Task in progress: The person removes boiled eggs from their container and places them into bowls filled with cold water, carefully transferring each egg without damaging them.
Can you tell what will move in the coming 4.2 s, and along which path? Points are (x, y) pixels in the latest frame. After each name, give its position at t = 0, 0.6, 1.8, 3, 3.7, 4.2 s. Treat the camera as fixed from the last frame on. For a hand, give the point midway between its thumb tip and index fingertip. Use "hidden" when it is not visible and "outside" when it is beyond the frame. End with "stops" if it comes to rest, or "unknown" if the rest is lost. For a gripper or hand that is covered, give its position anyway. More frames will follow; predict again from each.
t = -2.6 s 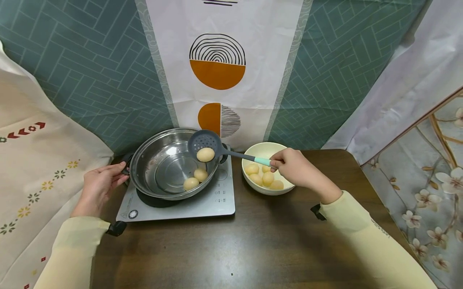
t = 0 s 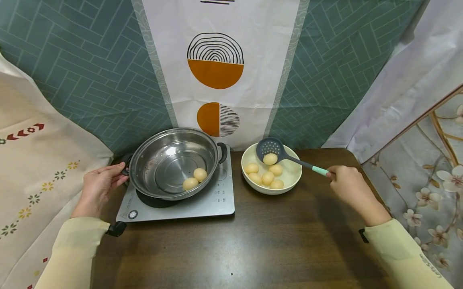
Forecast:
gray slotted spoon with mint handle band: (286, 156) (282, 158) (283, 151) (230, 136) (207, 153) (210, 159)
right hand: (327, 175) (325, 178) (327, 170) (278, 149) (250, 154) (250, 161)

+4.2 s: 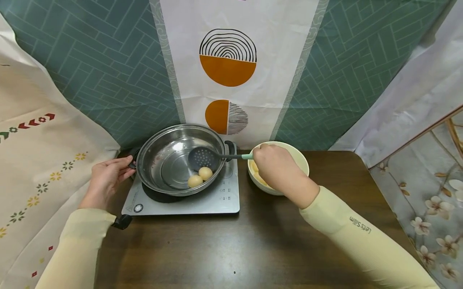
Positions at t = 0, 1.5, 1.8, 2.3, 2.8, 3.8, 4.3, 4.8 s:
gray slotted spoon with mint handle band: (219, 157) (195, 167) (195, 166) (198, 172) (195, 170) (240, 145) (269, 143) (286, 149)
pale brown egg: (205, 173) (175, 185) (177, 186) (180, 186) (174, 179) (219, 147) (248, 142) (266, 148)
pale brown egg: (195, 181) (162, 177) (161, 178) (161, 170) stops
right hand: (259, 161) (238, 174) (240, 170) (243, 173) (247, 174) (289, 161) (315, 164) (331, 172)

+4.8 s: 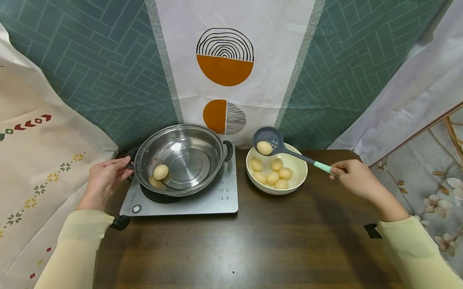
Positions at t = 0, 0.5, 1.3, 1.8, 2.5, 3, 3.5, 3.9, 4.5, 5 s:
gray slotted spoon with mint handle band: (284, 149) (292, 156) (289, 160) (288, 160) (288, 158) (291, 153) (291, 149) (279, 138) (221, 145) (196, 161)
pale brown egg: (264, 148) (272, 155) (271, 161) (271, 164) (271, 163) (267, 165) stops
right hand: (329, 172) (336, 178) (332, 181) (332, 179) (332, 177) (335, 174) (335, 172) (321, 164) (267, 161) (238, 170)

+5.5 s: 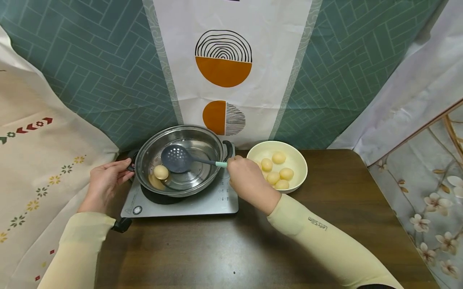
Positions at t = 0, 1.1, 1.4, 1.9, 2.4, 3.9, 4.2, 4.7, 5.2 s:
gray slotted spoon with mint handle band: (194, 160) (190, 177) (190, 175) (197, 163) (204, 159) (294, 158) (295, 161) stops
pale brown egg: (161, 172) (171, 185) (175, 182) (184, 166) (189, 163) (280, 156) (280, 160) (280, 162) (277, 164)
right hand: (232, 173) (233, 181) (234, 182) (241, 174) (250, 173) (335, 184) (337, 186) (340, 186) (336, 187)

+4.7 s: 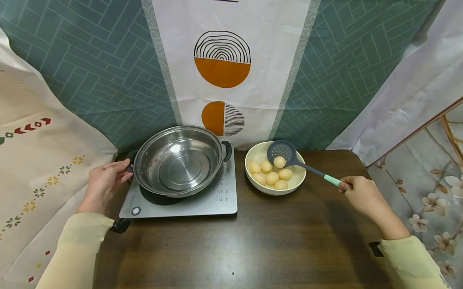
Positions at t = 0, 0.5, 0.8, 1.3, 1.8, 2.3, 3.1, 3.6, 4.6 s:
gray slotted spoon with mint handle band: (296, 161) (295, 163) (293, 162) (293, 161) (295, 158) (296, 156) (298, 153) (304, 146) (336, 159)
right hand: (339, 186) (335, 186) (334, 186) (335, 185) (337, 183) (338, 180) (341, 179) (344, 179) (364, 200)

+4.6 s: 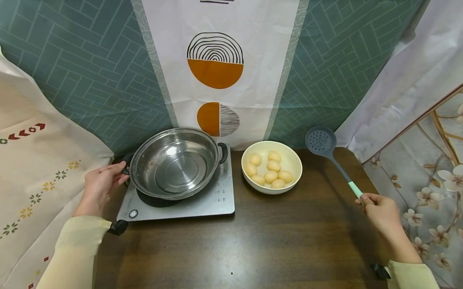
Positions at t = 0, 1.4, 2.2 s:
gray slotted spoon with mint handle band: (331, 157) (321, 167) (321, 168)
right hand: (359, 196) (340, 200) (339, 203)

